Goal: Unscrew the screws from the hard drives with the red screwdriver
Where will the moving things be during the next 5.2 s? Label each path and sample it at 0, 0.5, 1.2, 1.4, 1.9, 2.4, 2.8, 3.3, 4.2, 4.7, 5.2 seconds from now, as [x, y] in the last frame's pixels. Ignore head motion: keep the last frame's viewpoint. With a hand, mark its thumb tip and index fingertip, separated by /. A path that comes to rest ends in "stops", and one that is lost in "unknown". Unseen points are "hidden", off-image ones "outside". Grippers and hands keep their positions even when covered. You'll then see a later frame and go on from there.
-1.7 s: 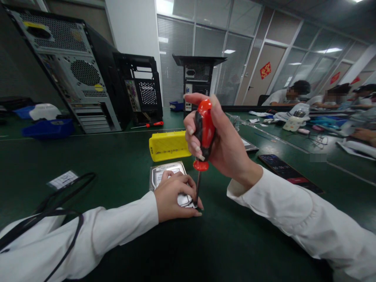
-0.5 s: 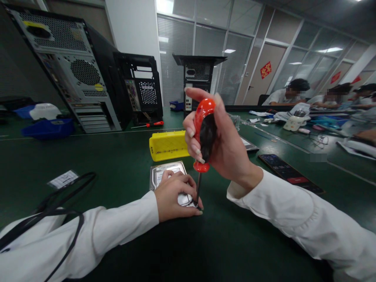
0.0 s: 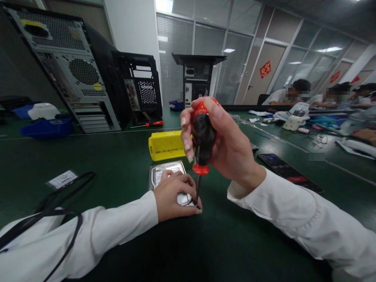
red and black screwdriver: [202, 154] [199, 152] [201, 155] [203, 156] [206, 156] [205, 156] [206, 157] [207, 156] [214, 158] [209, 159] [214, 158]
right hand: [209, 105]/[201, 111] [210, 105]/[182, 99] [210, 105]/[187, 98] [202, 111]/[192, 103] [207, 102]/[199, 100] [199, 110]/[195, 103] [194, 120]/[198, 106] [216, 97]/[192, 105] [205, 110]/[208, 108] [213, 101]/[196, 109] [236, 76]/[204, 113]

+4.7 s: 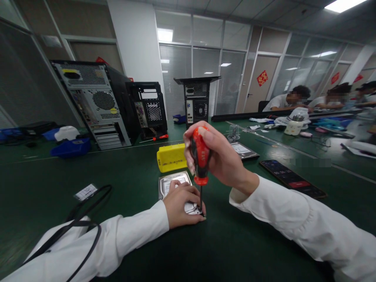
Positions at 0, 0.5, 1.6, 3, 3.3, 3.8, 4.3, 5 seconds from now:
right hand: [201, 133]/[191, 137] [213, 118]/[196, 140] [212, 120]/[197, 133] [210, 124]/[206, 134] [214, 118]/[201, 138] [210, 122]/[201, 138] [214, 121]/[198, 131] [207, 130]/[201, 132]

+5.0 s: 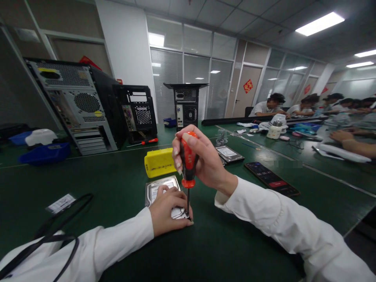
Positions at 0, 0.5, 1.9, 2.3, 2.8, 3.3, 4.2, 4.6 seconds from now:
red and black screwdriver: [189, 174] [191, 171] [194, 170] [197, 167] [199, 168] [198, 170] [194, 170] [193, 170]
right hand: [188, 137]/[183, 139] [199, 126]/[181, 136] [203, 122]/[187, 135] [201, 124]/[186, 139] [206, 120]/[185, 136] [195, 129]/[191, 141] [198, 127]/[187, 140] [203, 123]/[179, 134]

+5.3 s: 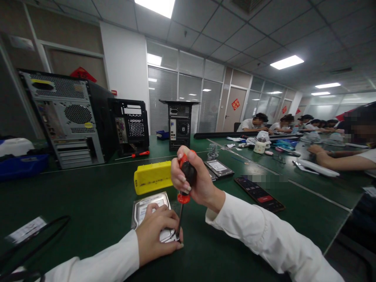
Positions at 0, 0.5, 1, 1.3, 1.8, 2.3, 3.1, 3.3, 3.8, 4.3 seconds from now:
red and black screwdriver: [185, 190] [184, 192] [183, 191] [181, 191] [181, 192] [179, 193] [179, 192] [180, 191] [178, 194] [178, 193]
right hand: [187, 150]/[184, 161] [192, 147]/[179, 166] [193, 147]/[178, 163] [190, 146]/[175, 163] [188, 149]/[176, 160] [179, 155]/[175, 165] [183, 153]/[177, 162] [189, 147]/[174, 157] [181, 155]/[175, 165] [186, 149]/[169, 164]

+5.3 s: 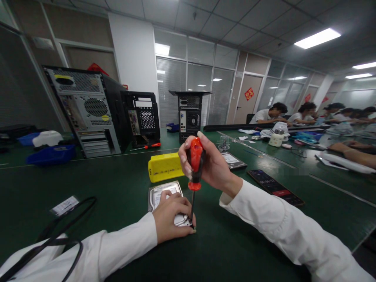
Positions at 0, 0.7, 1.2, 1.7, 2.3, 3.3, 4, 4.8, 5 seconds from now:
right hand: [200, 134]/[188, 149] [199, 136]/[182, 148] [203, 136]/[186, 142] [197, 140]/[196, 148] [195, 140]/[193, 151] [204, 137]/[185, 145] [201, 138]/[192, 147] [200, 138]/[192, 144] [204, 134]/[189, 147]

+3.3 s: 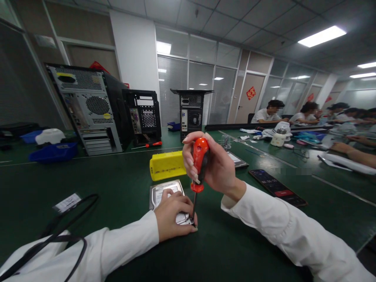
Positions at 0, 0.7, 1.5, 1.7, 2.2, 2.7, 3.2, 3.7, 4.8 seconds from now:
right hand: [207, 136]/[189, 144] [204, 137]/[195, 145] [204, 137]/[195, 143] [208, 133]/[192, 146] [203, 135]/[191, 144] [206, 131]/[194, 145] [204, 137]/[197, 146] [206, 133]/[190, 147] [207, 131]/[195, 150]

